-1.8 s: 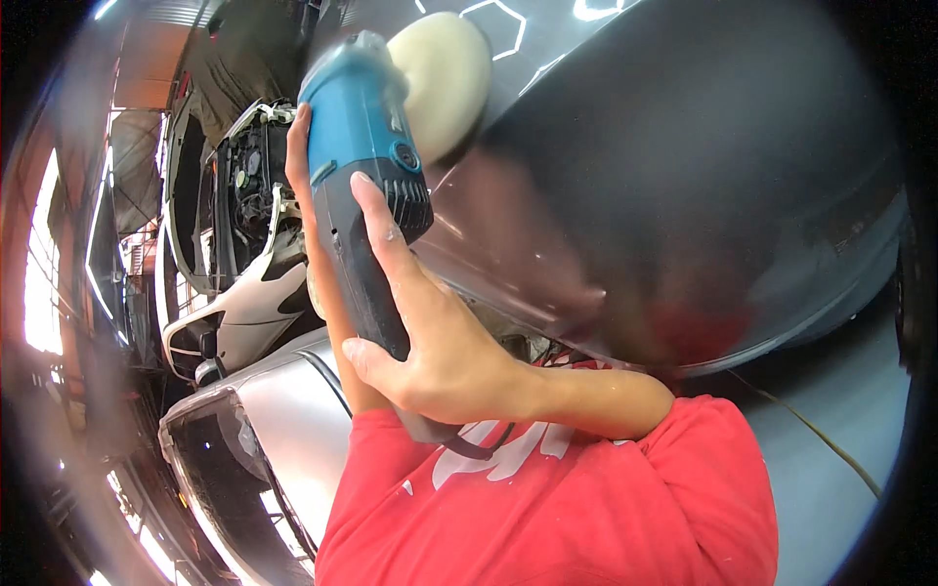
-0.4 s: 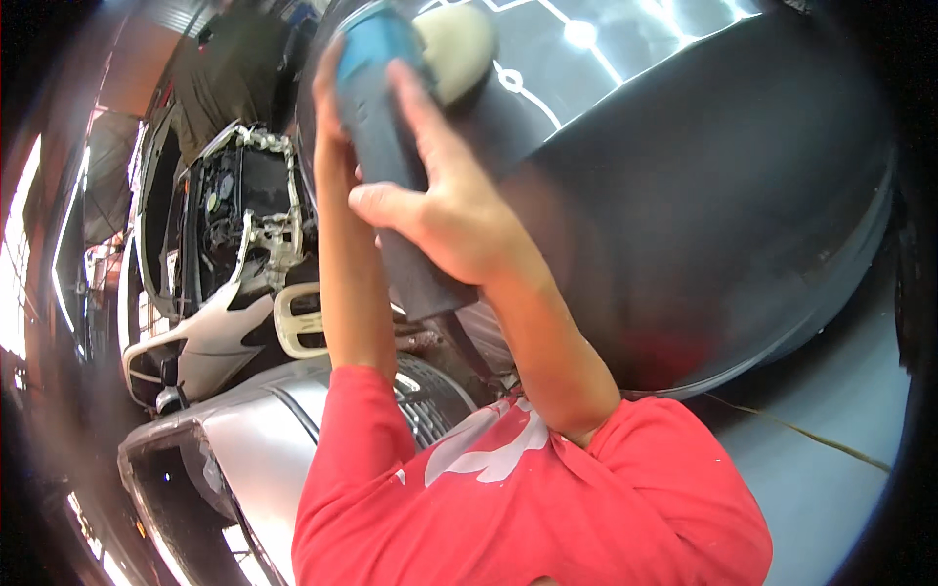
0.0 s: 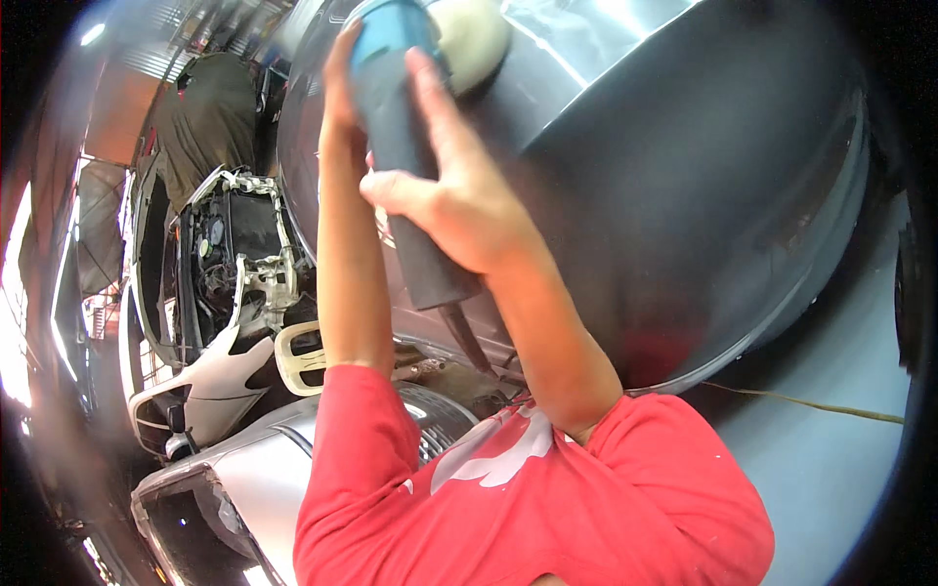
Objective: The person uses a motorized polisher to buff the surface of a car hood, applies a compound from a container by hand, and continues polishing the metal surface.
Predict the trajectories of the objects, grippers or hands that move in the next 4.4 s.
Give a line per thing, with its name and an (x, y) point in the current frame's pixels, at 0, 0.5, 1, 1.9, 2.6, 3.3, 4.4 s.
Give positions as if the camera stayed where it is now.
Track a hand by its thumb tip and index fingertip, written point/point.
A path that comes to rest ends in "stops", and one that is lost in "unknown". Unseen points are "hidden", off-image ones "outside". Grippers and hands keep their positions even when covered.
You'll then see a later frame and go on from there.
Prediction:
blue and black electric polisher: (403, 114) (297, 251) (352, 104) (296, 176) (377, 90) (318, 247) (300, 283)
left hand: (377, 58)/(381, 26) (251, 214)/(274, 202) (283, 76)/(324, 64) (280, 196)/(283, 161) (329, 102)/(355, 76) (297, 267)/(314, 223) (289, 332)/(312, 282)
right hand: (372, 183)/(416, 68) (296, 293)/(288, 217) (322, 146)/(340, 75) (297, 210)/(293, 145) (354, 135)/(380, 55) (328, 291)/(314, 217) (309, 353)/(295, 268)

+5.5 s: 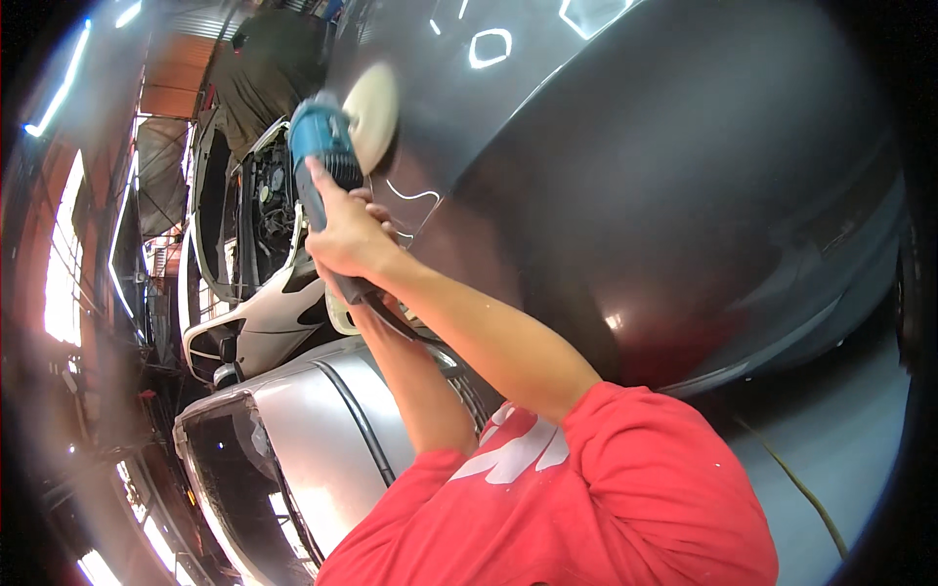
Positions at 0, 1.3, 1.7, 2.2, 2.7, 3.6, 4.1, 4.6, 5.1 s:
blue and black electric polisher: (328, 170) (323, 153) (360, 74) (332, 166) (338, 233) (351, 260) (341, 238) (409, 82) (335, 229)
left hand: (296, 213)/(319, 175) (292, 200)/(306, 168) (310, 150)/(323, 121) (309, 218)/(318, 187) (333, 295)/(337, 265) (341, 352)/(343, 318) (337, 286)/(358, 240) (381, 113)/(431, 68) (340, 255)/(352, 221)
right hand: (323, 247)/(322, 162) (308, 213)/(326, 129) (319, 159)/(354, 66) (308, 244)/(329, 153) (335, 319)/(345, 227) (340, 358)/(352, 271) (341, 292)/(348, 211) (385, 134)/(427, 30) (338, 264)/(330, 205)

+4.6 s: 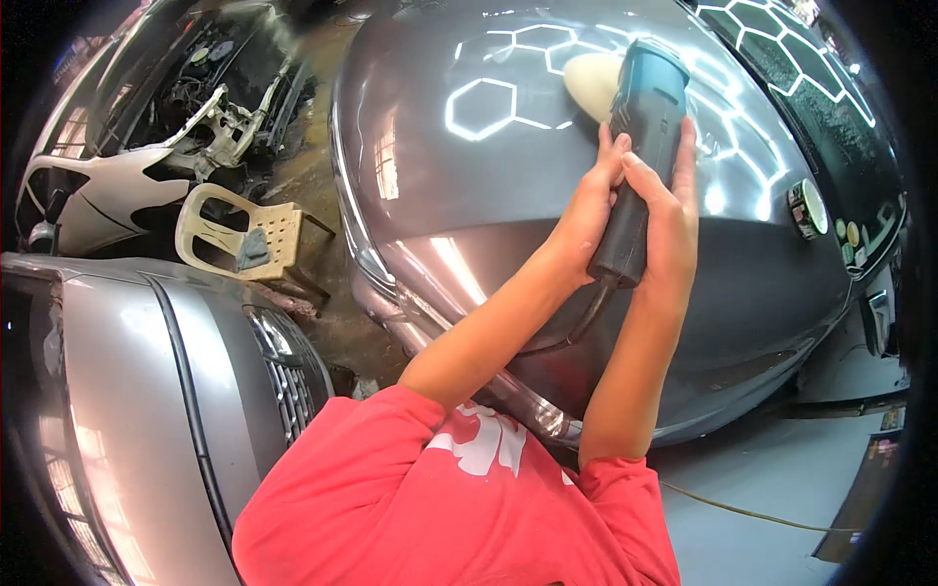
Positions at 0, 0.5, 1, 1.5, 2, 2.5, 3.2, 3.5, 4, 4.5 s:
blue and black electric polisher: (642, 135) (363, 140) (514, 69) (549, 77) (425, 109) (598, 93) (382, 112) (451, 132) (651, 158) (369, 123)
left hand: (614, 129)/(639, 133) (342, 172)/(374, 147) (494, 86)/(527, 84) (523, 93)/(556, 96) (404, 137)/(439, 122) (567, 93)/(598, 104) (353, 134)/(389, 122) (422, 173)/(448, 156) (610, 132)/(574, 105) (356, 43)/(372, 44)
right hand: (623, 153)/(666, 119) (355, 181)/(380, 113) (505, 98)/(528, 56) (532, 107)/(562, 60) (421, 148)/(431, 92) (576, 107)/(607, 73) (360, 153)/(375, 98) (444, 194)/(455, 128) (619, 188)/(655, 143) (336, 174)/(355, 119)

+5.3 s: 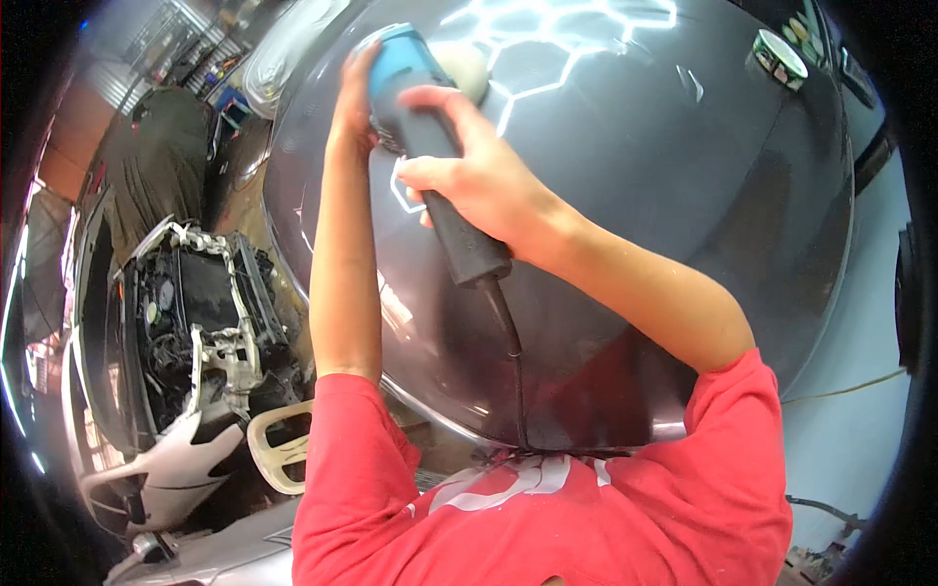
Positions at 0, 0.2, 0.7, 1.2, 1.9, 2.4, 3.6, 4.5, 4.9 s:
blue and black electric polisher: (422, 125) (360, 168) (311, 223) (377, 116) (397, 184) (413, 200) (375, 188) (491, 137) (374, 269)
left hand: (369, 48)/(382, 54) (317, 90)/(341, 89) (259, 169)/(287, 161) (336, 43)/(360, 57) (324, 102)/(353, 98) (346, 98)/(376, 106) (322, 88)/(351, 102) (454, 29)/(459, 40) (302, 161)/(340, 161)
right hand: (394, 174)/(395, 111) (351, 219)/(341, 157) (318, 270)/(295, 221) (376, 149)/(365, 98) (418, 250)/(388, 180) (436, 291)/(410, 208) (388, 249)/(370, 176) (481, 188)/(470, 111) (399, 363)/(370, 283)

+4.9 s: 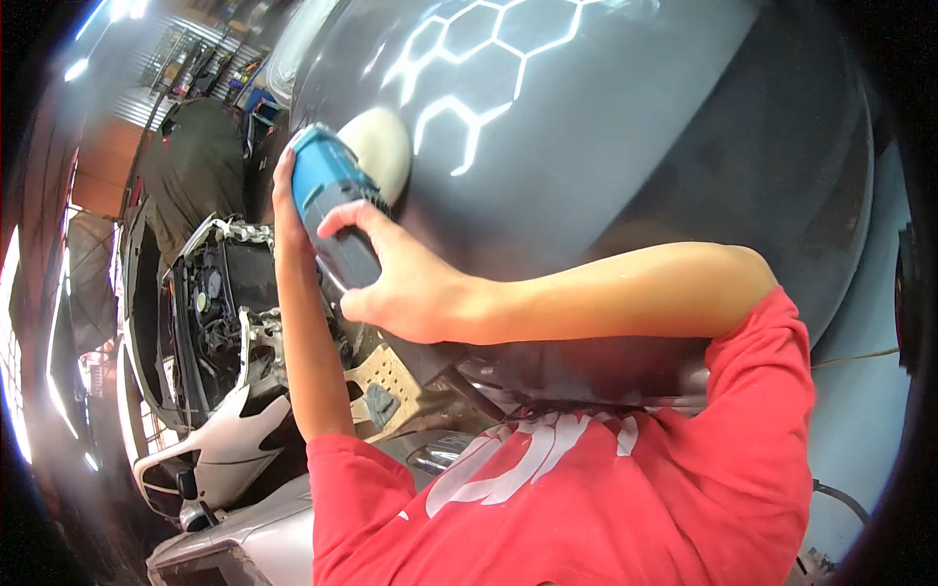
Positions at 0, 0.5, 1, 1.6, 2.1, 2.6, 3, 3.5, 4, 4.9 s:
blue and black electric polisher: (349, 227) (376, 283) (518, 239) (378, 345) (504, 215) (448, 265) (367, 336) (431, 240) (554, 122) (438, 165)
left hand: (287, 148)/(326, 142) (297, 183)/(327, 168) (461, 53)/(468, 51) (301, 252)/(299, 225) (464, 43)/(465, 38) (382, 115)/(391, 97) (291, 251)/(300, 228) (329, 144)/(351, 124) (477, 21)/(461, 3) (368, 68)/(382, 52)
right hand: (351, 301)/(330, 236) (388, 383)/(364, 308) (510, 388)/(539, 294) (414, 445)/(397, 395) (487, 377)/(507, 278) (449, 418)/(449, 339) (398, 440)/(376, 385) (443, 355)/(423, 265) (544, 240)/(558, 118) (411, 280)/(414, 185)

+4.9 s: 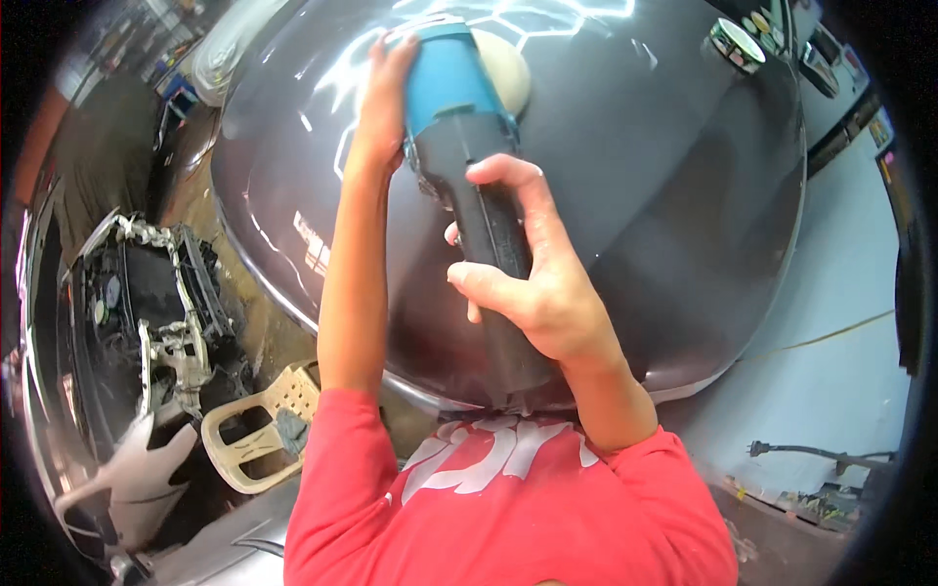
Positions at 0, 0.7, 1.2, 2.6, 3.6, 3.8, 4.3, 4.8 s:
blue and black electric polisher: (469, 161) (359, 253) (571, 129) (410, 80) (378, 65) (367, 71) (268, 232) (536, 125)
left hand: (401, 41)/(402, 33) (272, 145)/(300, 128) outside/(545, 36) outside/(389, 6) outside/(359, 3) outside/(348, 12) (195, 184)/(225, 167) (422, 28)/(429, 20)
right hand: (451, 280)/(464, 175) (392, 373)/(369, 285) (567, 208)/(597, 123) (402, 101)/(415, 44) (373, 82)/(375, 35) (361, 90)/(363, 40) (291, 297)/(262, 240) (560, 229)/(545, 131)

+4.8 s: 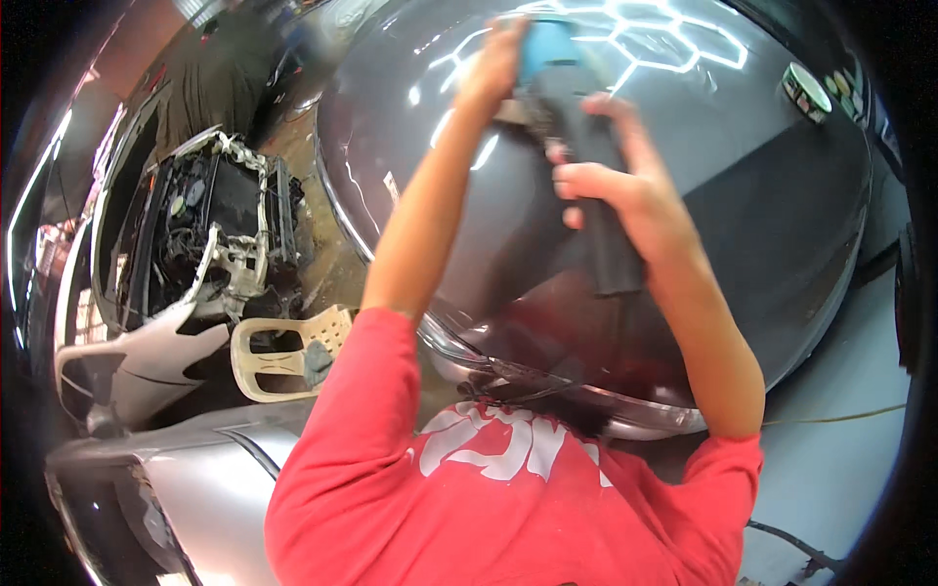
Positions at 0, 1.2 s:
blue and black electric polisher: (572, 114) (452, 233)
left hand: (495, 26)/(507, 21) (400, 99)/(431, 98)
right hand: (548, 174)/(558, 106) (442, 358)/(458, 286)

